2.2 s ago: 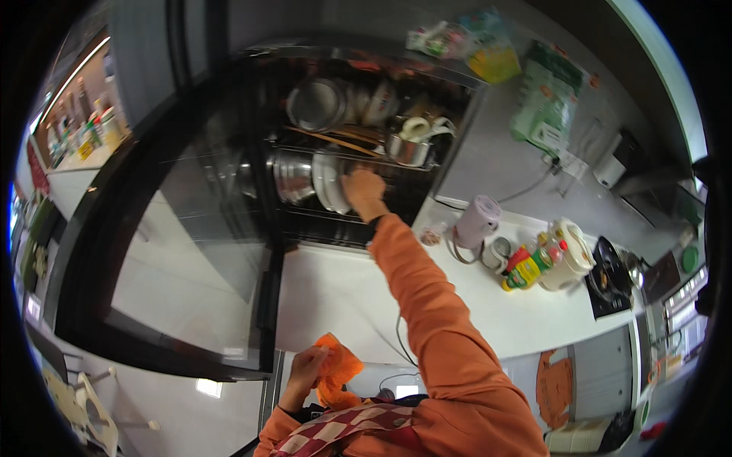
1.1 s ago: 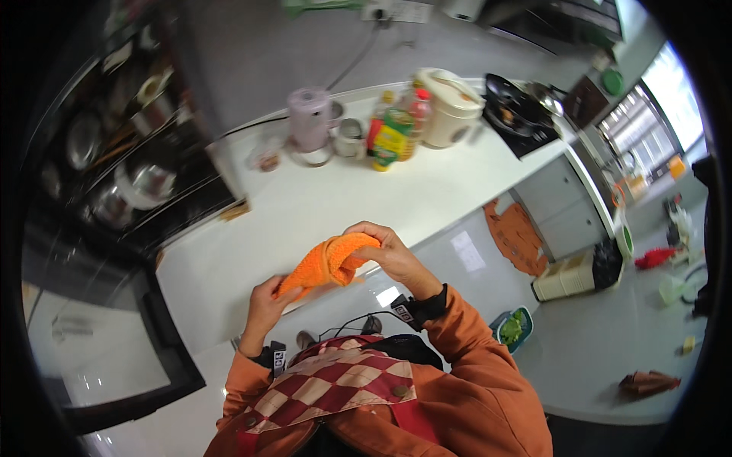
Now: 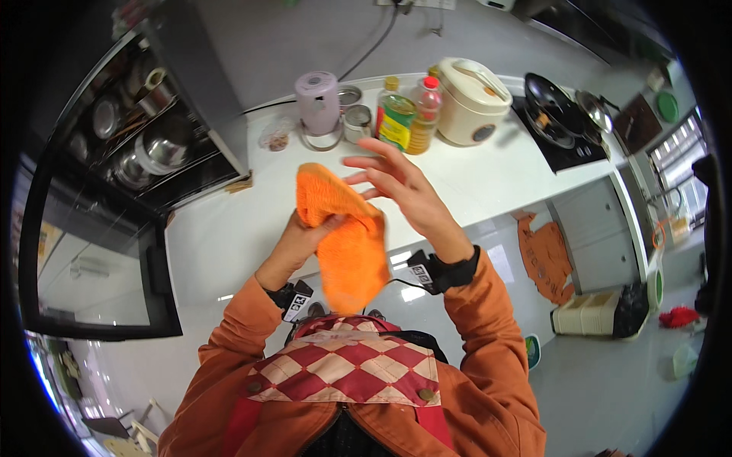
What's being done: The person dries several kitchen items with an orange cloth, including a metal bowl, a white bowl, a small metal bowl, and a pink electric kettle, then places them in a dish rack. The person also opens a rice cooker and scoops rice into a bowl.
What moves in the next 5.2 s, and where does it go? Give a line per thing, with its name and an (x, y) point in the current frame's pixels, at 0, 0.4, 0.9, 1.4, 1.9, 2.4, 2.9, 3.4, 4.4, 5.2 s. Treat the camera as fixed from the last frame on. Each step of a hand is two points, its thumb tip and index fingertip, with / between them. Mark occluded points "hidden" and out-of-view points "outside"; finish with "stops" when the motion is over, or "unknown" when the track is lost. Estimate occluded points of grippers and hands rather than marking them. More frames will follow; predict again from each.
orange cloth: (345, 238) (263, 238) (232, 235) (205, 168) (207, 105) (204, 126) (211, 90) (211, 90) (211, 90) (215, 36)
pink electric kettle: (318, 104) (318, 104) (318, 104) (318, 104) (318, 104) (318, 104) (318, 104) (313, 109) (243, 182) (198, 239)
left hand: (343, 218)/(343, 192) (236, 211)/(250, 198) (207, 238)/(209, 223) (218, 237)/(228, 223) (221, 208)/(234, 201) (230, 214)/(239, 211) (228, 232)/(237, 231) (226, 246)/(235, 245) (218, 215)/(232, 203) (169, 277)/(176, 255)
right hand: (369, 178)/(356, 154) (330, 267)/(327, 264) (322, 208)/(318, 209) (204, 49)/(204, 45) (174, 11)/(173, 15) (185, 91)/(189, 70) (303, 108)/(321, 67) (307, 112)/(321, 72) (261, 194)/(272, 120) outside

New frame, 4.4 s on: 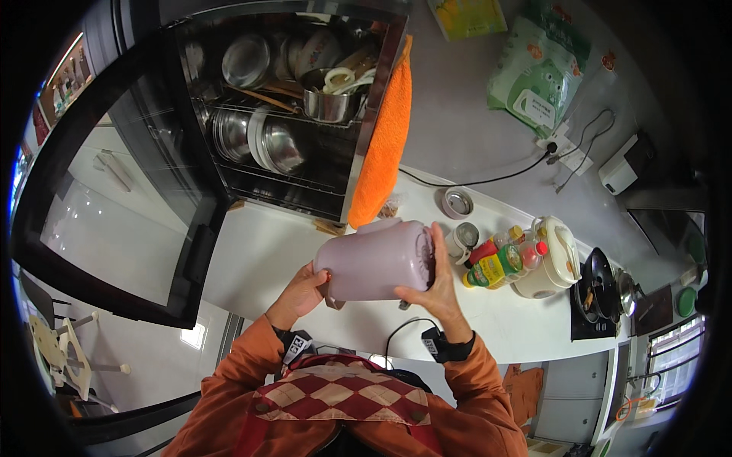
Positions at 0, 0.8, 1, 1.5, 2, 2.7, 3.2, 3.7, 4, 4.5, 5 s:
orange cloth: (384, 146) (439, 99) (494, 82) (338, 283) (410, 269) (307, 249) (300, 251) (325, 195) (312, 292) (321, 321) (387, 266)
pink electric kettle: (375, 263) (286, 277) (294, 288) (296, 287) (281, 245) (287, 281) (327, 302) (320, 276) (307, 226) (326, 242) (316, 260)
left hand: (325, 270)/(338, 260) (232, 295)/(246, 269) (236, 295)/(252, 273) (261, 287)/(273, 266) (254, 272)/(248, 252) (295, 293)/(286, 278) (305, 317)/(298, 291) (250, 268)/(268, 257) (265, 255)/(273, 239) (322, 278)/(317, 269) (297, 276)/(297, 270)
right hand: (393, 291)/(435, 224) (488, 76)/(488, 68) (564, 80)/(561, 72) (360, 254)/(348, 239) (437, 237)/(427, 232) (309, 270)/(303, 249) (325, 253)/(319, 240) (354, 244)/(336, 240) (342, 242)/(319, 240) (330, 273)/(314, 276) (411, 250)/(398, 252)

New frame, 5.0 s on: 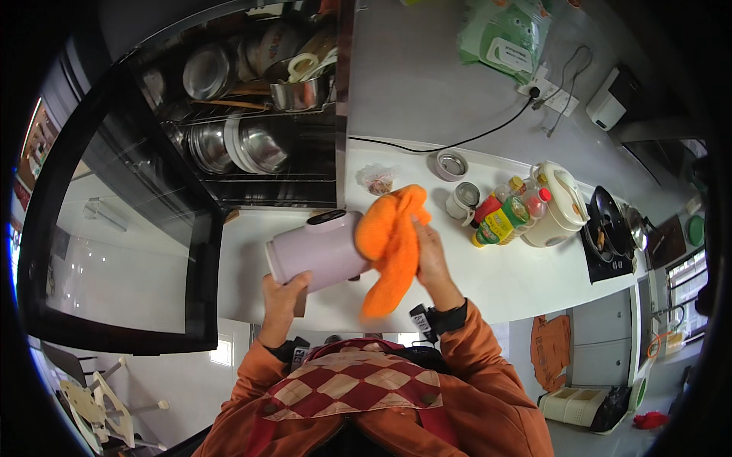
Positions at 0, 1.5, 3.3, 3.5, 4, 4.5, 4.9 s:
orange cloth: (392, 242) (404, 312) (438, 292) (441, 295) (439, 294) (440, 297) (443, 300)
pink electric kettle: (320, 251) (393, 226) (472, 148) (472, 142) (505, 123) stops
left hand: (304, 273)/(303, 266) (313, 263)/(328, 256) (414, 175)/(400, 174) (411, 174)/(405, 179) (446, 202)/(454, 191) (434, 192)/(439, 176) (431, 192)/(437, 182)
right hand: (414, 221)/(401, 225) (399, 302)/(405, 264) (446, 279)/(444, 273) (448, 284)/(446, 280) (450, 286)/(448, 282) (451, 290)/(450, 286) (455, 299)/(454, 296)

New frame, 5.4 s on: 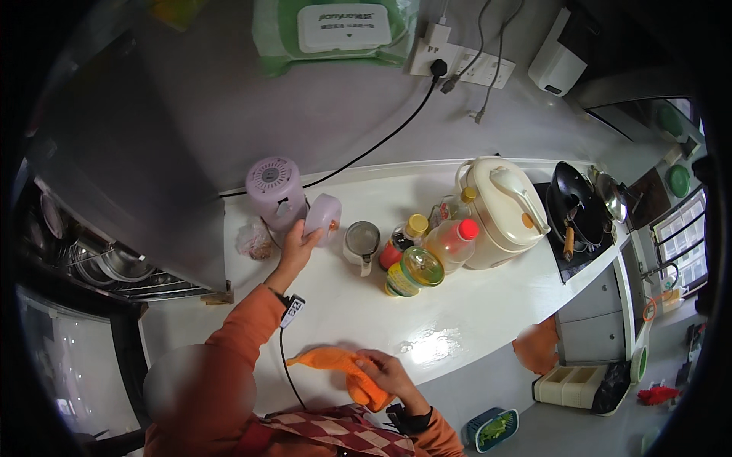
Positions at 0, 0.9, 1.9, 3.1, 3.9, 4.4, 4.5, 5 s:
orange cloth: (345, 371) (333, 352) (276, 395) (304, 372) (374, 388) (370, 385) (367, 385) (359, 381)
pink kettle lid with steel lining: (324, 218) (275, 356) (257, 359) (281, 369) (274, 166) (280, 166) (278, 166) (273, 169)
left hand: (321, 232)/(317, 227) (248, 351)/(263, 341) (239, 338)/(270, 331) (269, 356)/(295, 340) (294, 179)/(266, 141) (297, 183)/(280, 145) (293, 184)/(277, 148) (283, 192)/(267, 152)
right hand: (359, 362)/(359, 354) (324, 306)/(317, 306) (259, 377)/(267, 351) (298, 373)/(295, 356) (386, 363)/(381, 355) (377, 358)/(375, 350) (372, 357)/(370, 349) (362, 355)/(360, 348)

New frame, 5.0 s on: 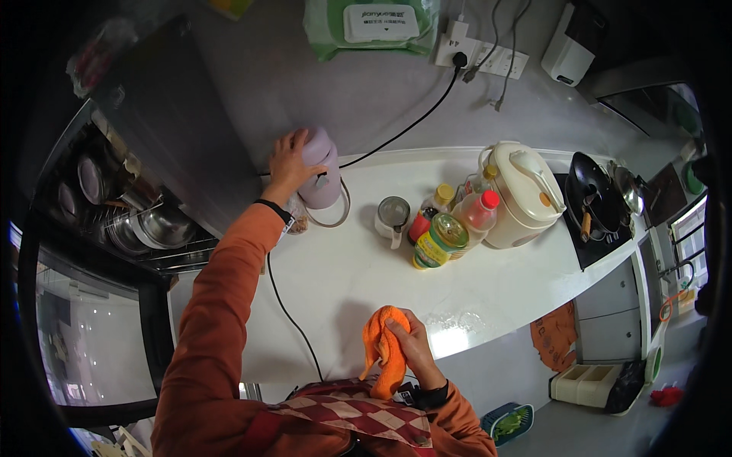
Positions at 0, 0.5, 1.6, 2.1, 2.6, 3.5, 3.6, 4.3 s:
orange cloth: (385, 346) (384, 343) (373, 347) (351, 355) (288, 331) (306, 392) (320, 392) (406, 382)
pink kettle lid with steel lining: (312, 146) (295, 122) (306, 141) stops
black glass cabinet door: (91, 337) (91, 337) (91, 337) (91, 337) (91, 337) (105, 328) (123, 298) (116, 224)
left hand: (320, 168)/(307, 132) (292, 125)/(287, 118) (279, 137)/(281, 143) (288, 290)/(297, 292) (199, 407)/(206, 410) (203, 382)/(163, 365) (210, 356)/(157, 342) (227, 245)/(170, 243)
right hand: (390, 319)/(388, 314) (389, 316)/(387, 311) (374, 319)/(373, 313) (346, 327)/(343, 323) (269, 307)/(275, 302) (282, 377)/(287, 364) (298, 377)/(302, 364) (441, 352)/(424, 338)

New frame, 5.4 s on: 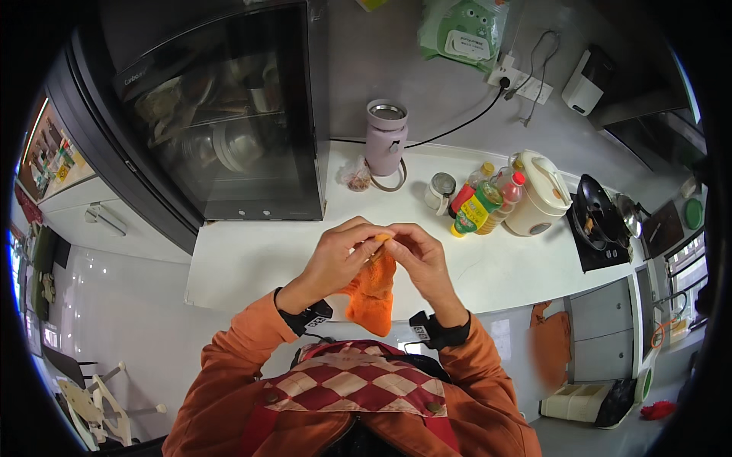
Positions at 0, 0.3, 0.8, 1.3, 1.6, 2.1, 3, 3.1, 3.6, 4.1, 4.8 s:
orange cloth: (372, 288) (373, 292) (353, 287) (343, 169) (333, 95) (336, 148) (373, 142) stops
white rice scoop: (546, 178) (546, 178) (546, 178) (546, 178) (546, 178) (546, 178) (546, 178) (546, 178) (532, 168) (500, 158) (600, 217)
left hand: (378, 242)/(388, 234) (366, 240)/(368, 235) (355, 242)/(354, 238) (307, 226)/(309, 220) (264, 242)/(268, 244) (253, 246)/(258, 252) (510, 296)/(503, 303) (526, 267)/(520, 273) (536, 166)/(521, 156) (505, 163)/(494, 163) (596, 229)/(591, 231)
right hand: (390, 248)/(385, 231) (383, 239)/(378, 232) (368, 236)/(364, 228) (349, 53)/(350, 51) (326, 14)/(322, 12) (316, 65)/(323, 53) (519, 370)/(519, 361) (535, 379)/(533, 370) (571, 367)/(567, 365) (596, 343)/(591, 343) (616, 346)/(614, 345)

